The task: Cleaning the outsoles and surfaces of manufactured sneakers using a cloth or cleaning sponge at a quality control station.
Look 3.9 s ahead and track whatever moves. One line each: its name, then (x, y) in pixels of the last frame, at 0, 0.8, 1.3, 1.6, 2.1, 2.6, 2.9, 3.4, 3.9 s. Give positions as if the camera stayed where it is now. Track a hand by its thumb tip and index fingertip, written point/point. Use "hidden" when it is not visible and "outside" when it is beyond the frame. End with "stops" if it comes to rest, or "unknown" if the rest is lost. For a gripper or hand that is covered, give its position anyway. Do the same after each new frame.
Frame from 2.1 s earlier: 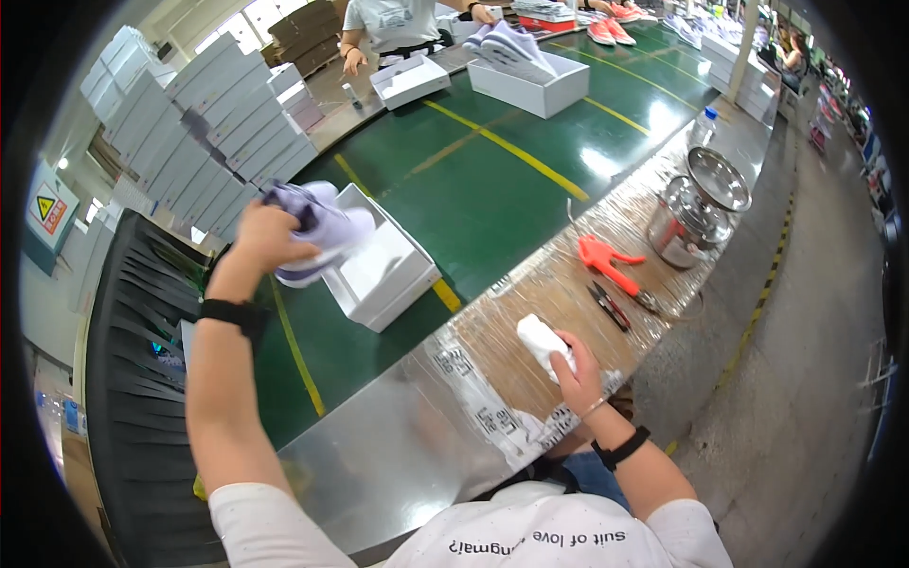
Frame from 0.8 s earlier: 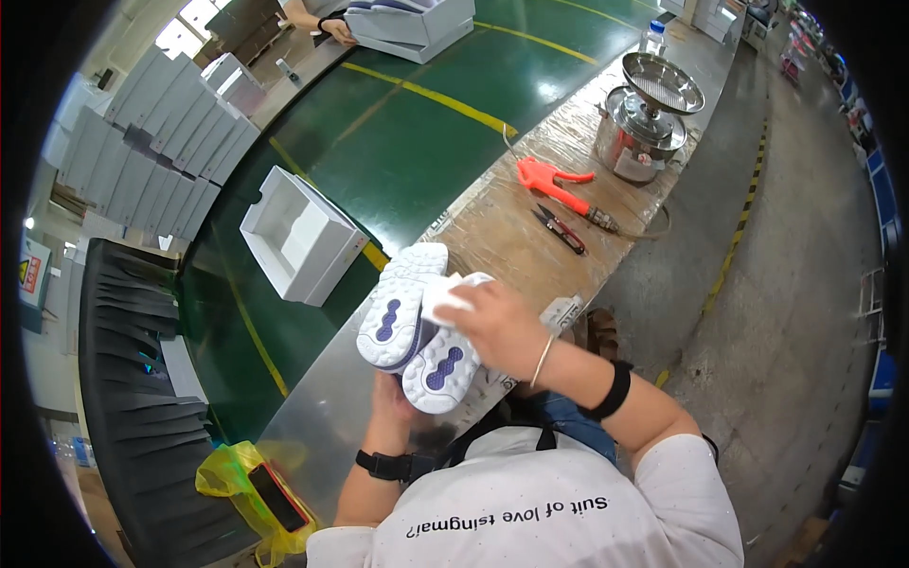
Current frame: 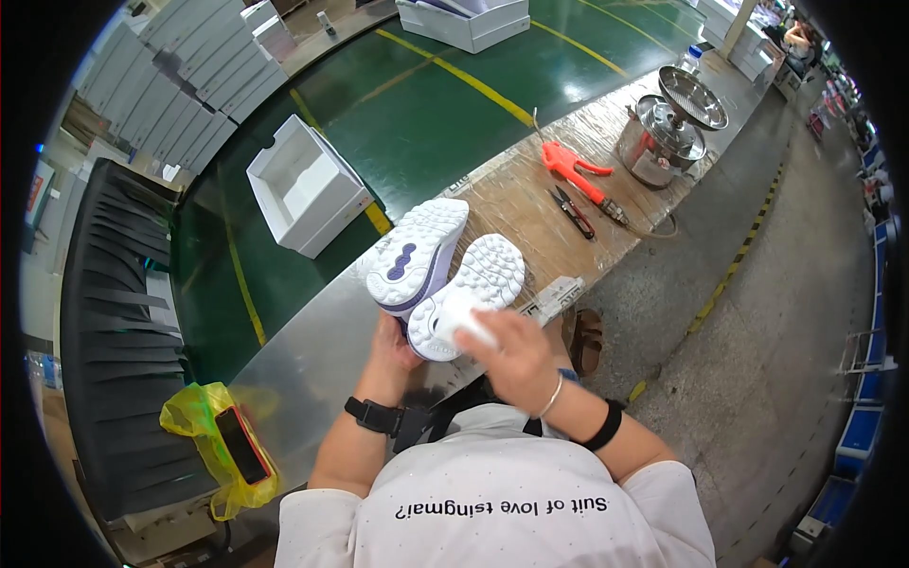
pair of lavender sneakers: (440, 278) (433, 277) (439, 278) (434, 281) (428, 284) (426, 290) (431, 292) stops
white cleaning cloth: (466, 321) (452, 281) (522, 249) (543, 226) stops
black and red thread snips: (572, 213) (572, 213) (572, 213) (572, 213) (582, 208) (528, 346) (520, 347) (511, 351) (509, 349)
left hand: (390, 278)/(427, 272) (389, 280)/(430, 273) (398, 282)/(430, 275) (391, 285)/(424, 278) (390, 287)/(423, 281) (388, 296)/(421, 282) (383, 306)/(416, 288) unknown
right hand: (486, 348)/(465, 332) (477, 305)/(448, 284) (537, 268)/(524, 248) (567, 217)/(562, 201) (592, 225)/(591, 213) (529, 363)/(524, 344) (513, 362)/(517, 353) (503, 361)/(511, 367) (501, 358)/(513, 368)

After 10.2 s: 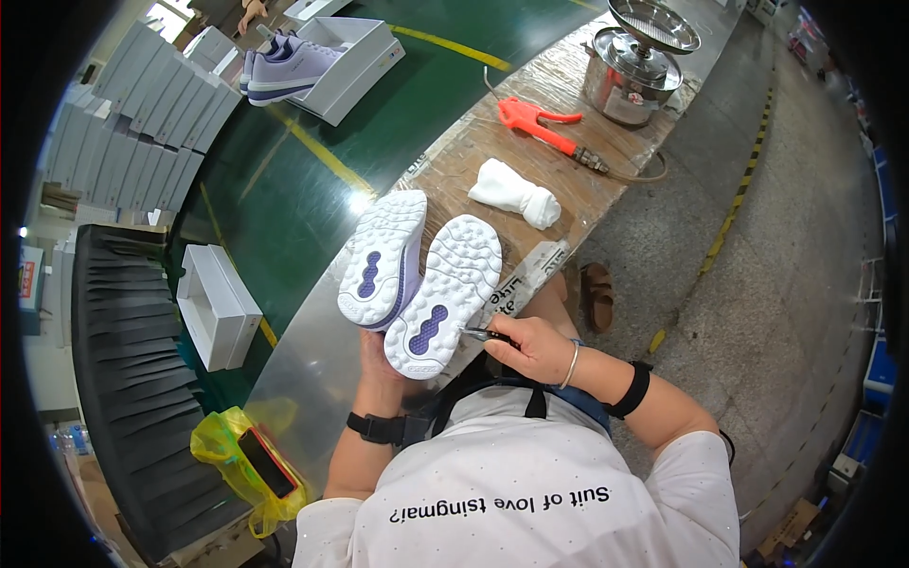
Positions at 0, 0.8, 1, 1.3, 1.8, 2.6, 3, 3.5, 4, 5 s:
pair of lavender sneakers: (418, 283) (418, 282) (417, 282) (420, 281) (358, 267) (371, 287) (375, 289) (371, 290) (382, 277) (145, 354)
white cleaning cloth: (514, 193) (514, 193) (514, 193) (514, 193) (514, 193) (408, 274) (421, 246) (401, 245) (316, 338) (402, 259)
black and red thread snips: (487, 335) (488, 328) (485, 330) (492, 305) (557, 147) stops
left hand: (369, 294)/(404, 278) (366, 295)/(403, 275) (368, 294)/(403, 276) (372, 293)/(403, 276) (296, 299)/(335, 279) (338, 304)/(365, 284) (343, 304)/(368, 286) (341, 307)/(366, 291) (356, 323)/(374, 305) (181, 354)/(165, 353)
right hand: (487, 346)/(499, 342) (486, 340)/(501, 335) (486, 342)/(500, 337) (493, 322)/(502, 319) (556, 151)/(564, 136) (445, 291)/(408, 279) (446, 279)/(418, 259) (425, 284)/(396, 267) (372, 317)/(330, 320) (439, 260)/(416, 245)

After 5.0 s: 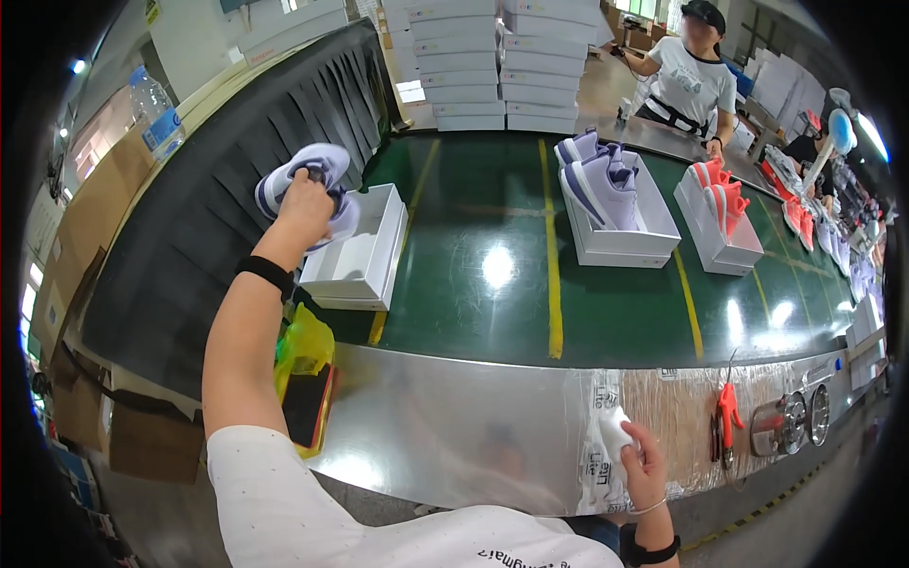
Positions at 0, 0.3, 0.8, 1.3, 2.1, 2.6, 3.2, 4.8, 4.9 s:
pair of lavender sneakers: (308, 192) (349, 236) (371, 204) stops
pair of lavender sneakers: (599, 180) (599, 180) (599, 180) (599, 180) (574, 175) (628, 286) (586, 412) (611, 439) (610, 443)
white cleaning cloth: (615, 432) (608, 431) (611, 434) (667, 421) (668, 421) (678, 440) (677, 449) (643, 423) (678, 377)
left hand: (334, 239)/(320, 215) (331, 255)/(326, 234) (381, 298)/(370, 260) (524, 204)/(533, 172) (553, 195)/(555, 147) (655, 236)/(653, 268) (579, 407)/(595, 419) (587, 428)/(603, 426) (584, 426)/(597, 432)
right hand: (626, 451)/(625, 429) (619, 454)/(618, 433) (619, 457)/(619, 436) (656, 448)/(668, 425) (647, 446)/(660, 425) (663, 447)/(678, 431) (661, 459)/(669, 441) (637, 441)/(629, 417) (679, 393)/(674, 370)

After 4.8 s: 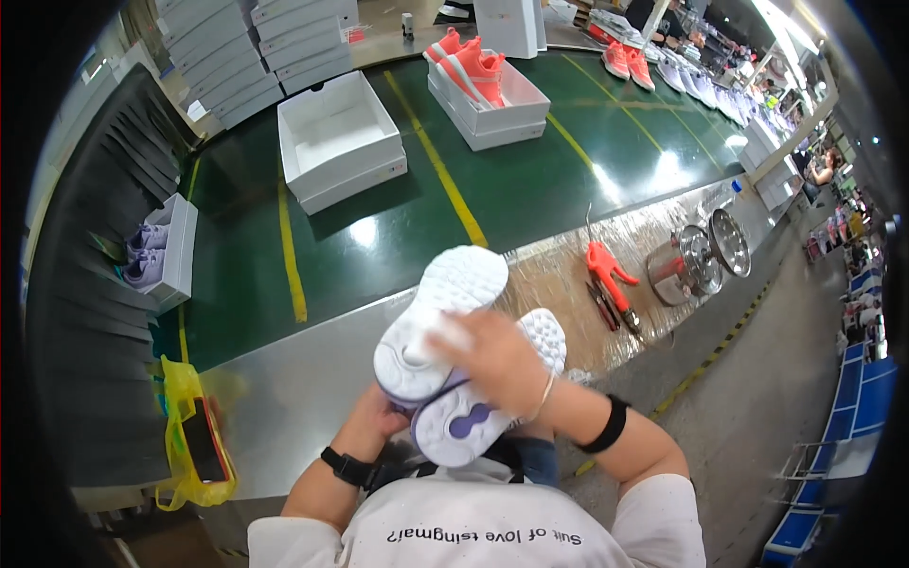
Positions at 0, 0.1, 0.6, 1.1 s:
pair of lavender sneakers: (466, 358) (474, 360) (475, 361) (485, 343)
white cleaning cloth: (443, 338) (495, 265) (384, 341) (388, 368)
left hand: (412, 362)/(437, 350) (420, 359)/(442, 358) (417, 366)/(439, 365) (423, 340)/(453, 340)
right hand: (469, 356)/(432, 336) (516, 280)/(495, 257) (432, 343)/(392, 336) (444, 399)/(389, 391)

